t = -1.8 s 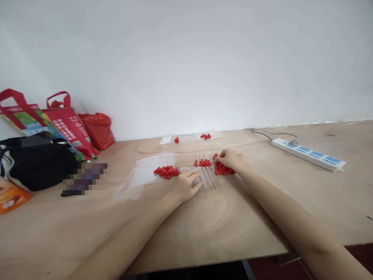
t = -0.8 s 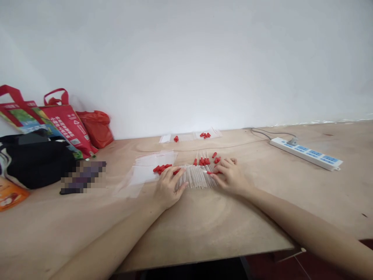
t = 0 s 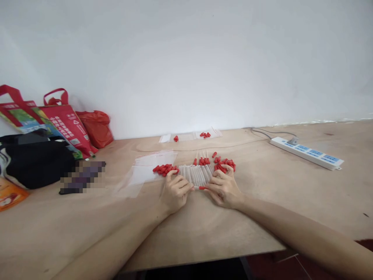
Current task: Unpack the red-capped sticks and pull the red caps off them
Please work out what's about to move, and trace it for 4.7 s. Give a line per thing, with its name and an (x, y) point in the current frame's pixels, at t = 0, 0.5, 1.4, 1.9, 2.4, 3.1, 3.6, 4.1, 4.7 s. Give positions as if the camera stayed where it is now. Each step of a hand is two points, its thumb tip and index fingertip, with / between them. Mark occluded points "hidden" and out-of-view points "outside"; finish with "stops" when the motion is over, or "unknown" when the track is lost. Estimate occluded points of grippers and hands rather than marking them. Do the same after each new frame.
red cap: (202, 187) (215, 173) (225, 154) (227, 155) hidden hidden hidden hidden hidden
clear thin stick: (195, 187) (184, 181) hidden hidden hidden hidden hidden hidden hidden
red cap: hidden hidden (208, 162) (208, 162) (208, 162) (203, 169) (201, 186) (204, 187) (225, 146)
clear thin stick: hidden hidden hidden hidden (206, 156) (195, 169) (194, 186) (195, 188) (182, 166)
left hand: (192, 186)/(193, 189) (177, 183)/(181, 182) (206, 179)/(207, 179) (204, 180)/(205, 181) (186, 180)/(187, 178) (188, 180)/(191, 168) (193, 186)/(194, 187) (188, 186)/(190, 190) (180, 169)/(186, 167)
right hand: (206, 190)/(205, 190) (221, 175)/(215, 171) (220, 156)/(222, 157) (222, 155)/(225, 159) (208, 158)/(212, 161) (209, 172)/(208, 171) (204, 188)/(202, 186) (210, 187)/(210, 190) (225, 148)/(226, 145)

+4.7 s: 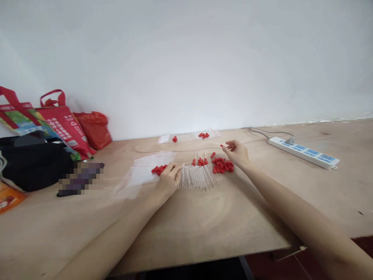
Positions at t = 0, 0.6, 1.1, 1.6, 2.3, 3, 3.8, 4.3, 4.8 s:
red cap: (223, 146) (215, 157) hidden hidden hidden hidden hidden hidden hidden
red cap: hidden (206, 162) (206, 162) (205, 162) (202, 181) (202, 186) (211, 155) stops
clear thin stick: hidden hidden (205, 155) (203, 156) (194, 181) (193, 187) (188, 171) hidden hidden
left hand: (179, 170)/(184, 168) (193, 187)/(192, 177) (191, 188)/(191, 176) (190, 191)/(190, 176) (192, 183)/(194, 180) (190, 185)/(191, 188) (187, 176)/(191, 170) (193, 189)/(194, 172) (190, 189)/(191, 174)
right hand: (224, 148)/(225, 146) (216, 154)/(220, 158) (211, 153)/(212, 156) (207, 158)/(209, 158) (206, 182)/(205, 183) (207, 187)/(205, 188) (212, 156)/(214, 156) (204, 158)/(207, 161) (203, 156)/(205, 160)

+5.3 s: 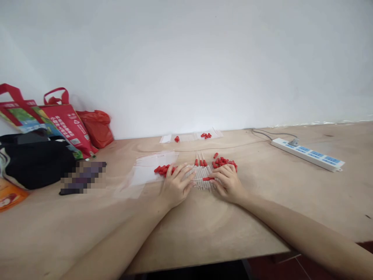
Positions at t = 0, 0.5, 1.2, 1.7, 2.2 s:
red cap: (207, 179) (204, 187) (207, 189) (230, 152) (235, 157)
clear thin stick: (198, 180) (198, 187) (199, 190) (191, 166) (211, 173)
left hand: (194, 182)/(197, 174) (196, 186)/(196, 188) (196, 187)/(196, 189) (188, 172)/(194, 165) (213, 178)/(213, 179)
right hand: (212, 180)/(209, 179) (205, 187)/(205, 187) (210, 191)/(209, 192) (233, 153)/(231, 149) (229, 155)/(230, 160)

